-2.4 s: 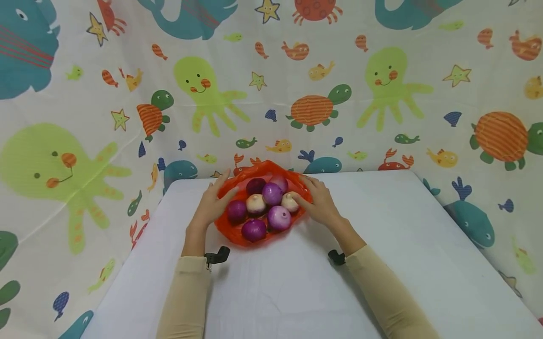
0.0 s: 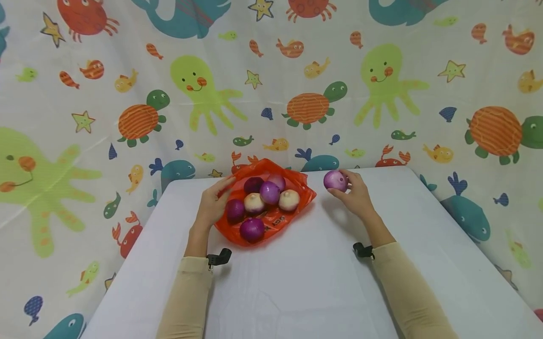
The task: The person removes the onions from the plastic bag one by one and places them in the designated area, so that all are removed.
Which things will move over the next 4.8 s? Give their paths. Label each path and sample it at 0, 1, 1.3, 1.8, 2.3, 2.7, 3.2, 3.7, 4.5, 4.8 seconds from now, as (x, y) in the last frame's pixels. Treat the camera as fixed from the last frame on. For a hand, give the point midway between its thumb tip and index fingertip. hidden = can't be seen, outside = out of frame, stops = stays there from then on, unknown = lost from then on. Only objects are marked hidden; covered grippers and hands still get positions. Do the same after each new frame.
light purple onion: (335, 182) (366, 188) (378, 189) (387, 190) stops
right hand: (329, 180) (363, 184) (375, 185) (386, 186) (391, 186) (391, 182) (372, 166) (334, 170) (300, 183) (290, 191)

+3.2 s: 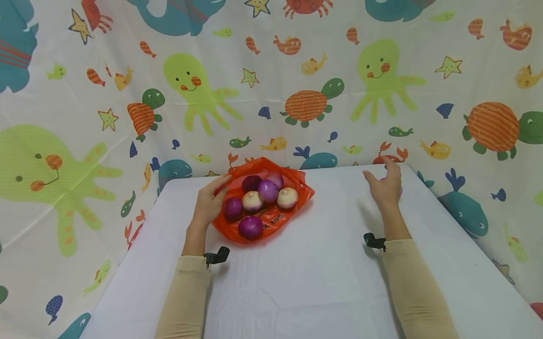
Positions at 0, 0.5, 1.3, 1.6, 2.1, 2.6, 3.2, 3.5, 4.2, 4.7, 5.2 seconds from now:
white onion: (287, 198) (287, 198) (287, 198) (287, 198) (287, 198) (286, 198) (286, 201) (286, 198) (295, 190) (314, 185) (331, 180)
right hand: (370, 163) (332, 168) (298, 181) (288, 189) (279, 195) (278, 198) (278, 203) (278, 200) (287, 192) (307, 184) (324, 179)

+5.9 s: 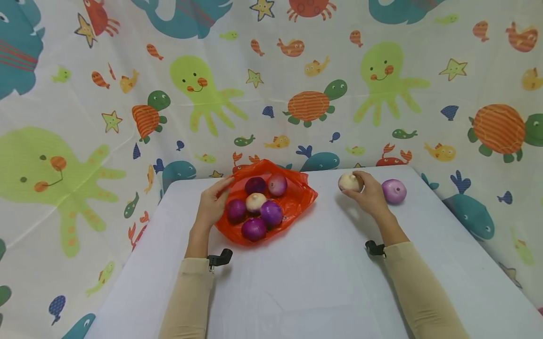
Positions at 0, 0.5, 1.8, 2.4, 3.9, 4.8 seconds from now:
white onion: (350, 185) (359, 184) (368, 191) (370, 192) stops
right hand: (345, 181) (355, 181) (363, 188) (366, 190) (324, 178) (283, 188)

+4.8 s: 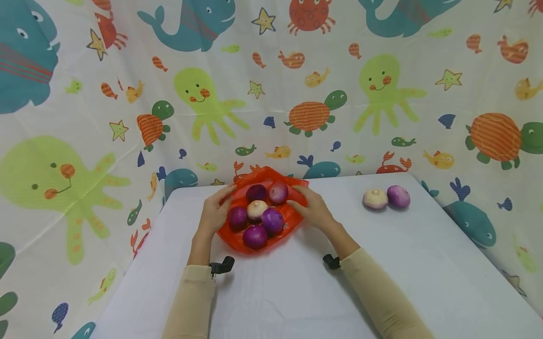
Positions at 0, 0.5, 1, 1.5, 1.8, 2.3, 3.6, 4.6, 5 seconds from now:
violet onion: (272, 221) (272, 221) (272, 220) (275, 221) (279, 213) (296, 201) (322, 191) (342, 192) (348, 195)
right hand: (284, 195) (269, 209) (264, 220) (265, 222) (269, 213) (289, 201) (314, 190) (336, 189) (342, 193)

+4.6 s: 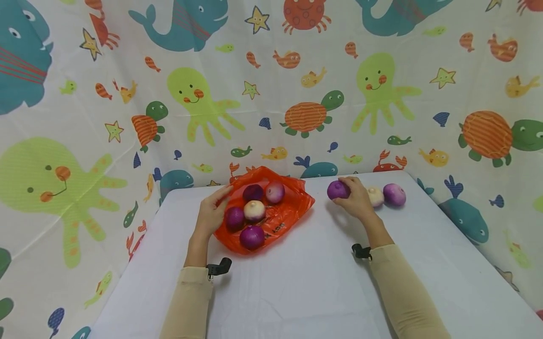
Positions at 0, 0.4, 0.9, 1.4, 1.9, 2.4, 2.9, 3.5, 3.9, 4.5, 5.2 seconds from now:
violet onion: (339, 191) (344, 194) (343, 196) (344, 198) (344, 198) (345, 198) (350, 200) stops
right hand: (332, 188) (339, 192) (340, 195) (340, 197) (339, 197) (339, 196) (333, 189) (313, 186) (302, 189) (284, 193) (262, 204)

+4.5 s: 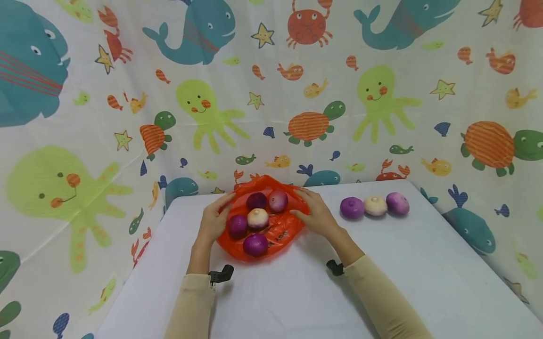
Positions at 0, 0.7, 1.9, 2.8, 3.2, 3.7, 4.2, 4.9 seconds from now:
dark purple onion: (255, 245) (255, 245) (255, 245) (274, 223) (295, 203) (319, 194) (325, 197) (327, 204)
right hand: (287, 202) (265, 212) (246, 245) (265, 225) (289, 204) (313, 194) (319, 197) (321, 204)

